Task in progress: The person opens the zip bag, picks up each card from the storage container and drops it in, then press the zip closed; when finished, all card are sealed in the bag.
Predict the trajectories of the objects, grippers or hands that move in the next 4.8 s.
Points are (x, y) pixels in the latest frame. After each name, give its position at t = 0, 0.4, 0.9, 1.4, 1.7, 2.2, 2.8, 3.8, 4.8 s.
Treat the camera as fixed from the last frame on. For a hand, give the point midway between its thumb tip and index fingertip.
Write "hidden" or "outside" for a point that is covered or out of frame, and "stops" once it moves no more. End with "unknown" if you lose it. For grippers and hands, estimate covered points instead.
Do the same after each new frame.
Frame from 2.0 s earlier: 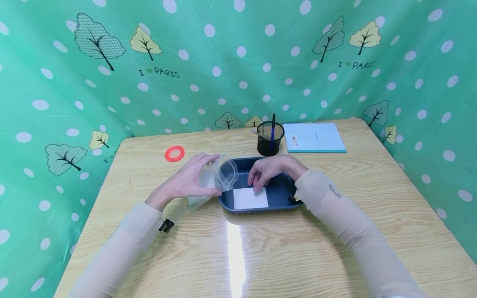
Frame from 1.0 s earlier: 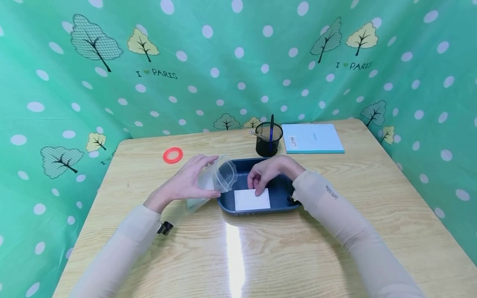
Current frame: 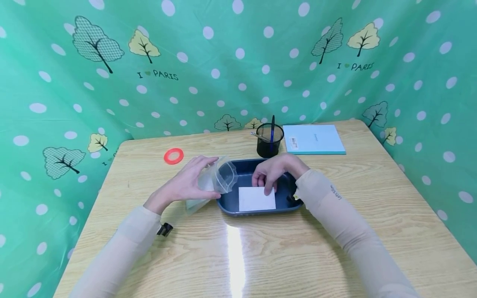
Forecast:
white paper card: (257, 199) (257, 188) (256, 161) (253, 171) (251, 184) (251, 187) (245, 170) (221, 174) hidden
right hand: (259, 193) (265, 181) (269, 154) (263, 162) (258, 173) (259, 174) (247, 151) (224, 156) (234, 158)

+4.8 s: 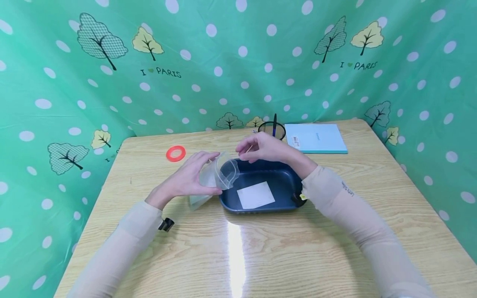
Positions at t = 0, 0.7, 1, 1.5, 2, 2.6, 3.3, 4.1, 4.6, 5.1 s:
white paper card: (256, 195) (256, 195) (256, 196) (258, 199) (263, 199) (264, 197) (261, 171) (232, 173) (226, 174) hidden
right hand: (236, 156) (243, 176) (246, 185) (251, 194) (262, 197) (265, 189) (268, 161) (239, 163) (231, 161) (230, 161)

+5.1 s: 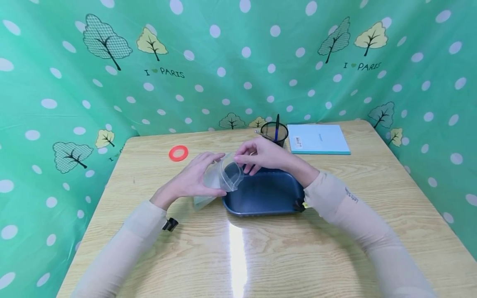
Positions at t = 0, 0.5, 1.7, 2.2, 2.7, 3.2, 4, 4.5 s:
clear plastic zip bag: (215, 180) (212, 179) (209, 184) (235, 191) (242, 187) (249, 192) stops
left hand: (221, 174) (218, 169) (210, 161) (216, 159) (228, 162) (238, 169) (240, 171) (237, 168)
right hand: (233, 161) (236, 181) (234, 168) (251, 156) (249, 165) (246, 168) stops

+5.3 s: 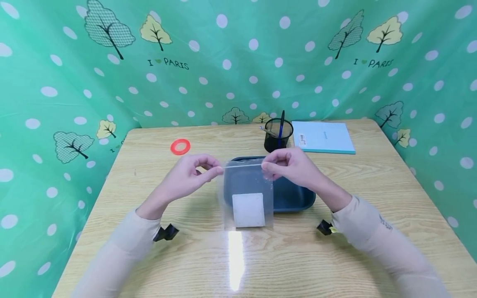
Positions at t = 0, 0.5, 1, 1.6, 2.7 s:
clear plastic zip bag: (247, 195) (234, 195) (222, 193) (186, 182) (186, 186)
left hand: (218, 173) (205, 169) (190, 167) (156, 156) (165, 162)
right hand: (261, 168) (254, 170) (242, 168) (208, 164) (204, 160)

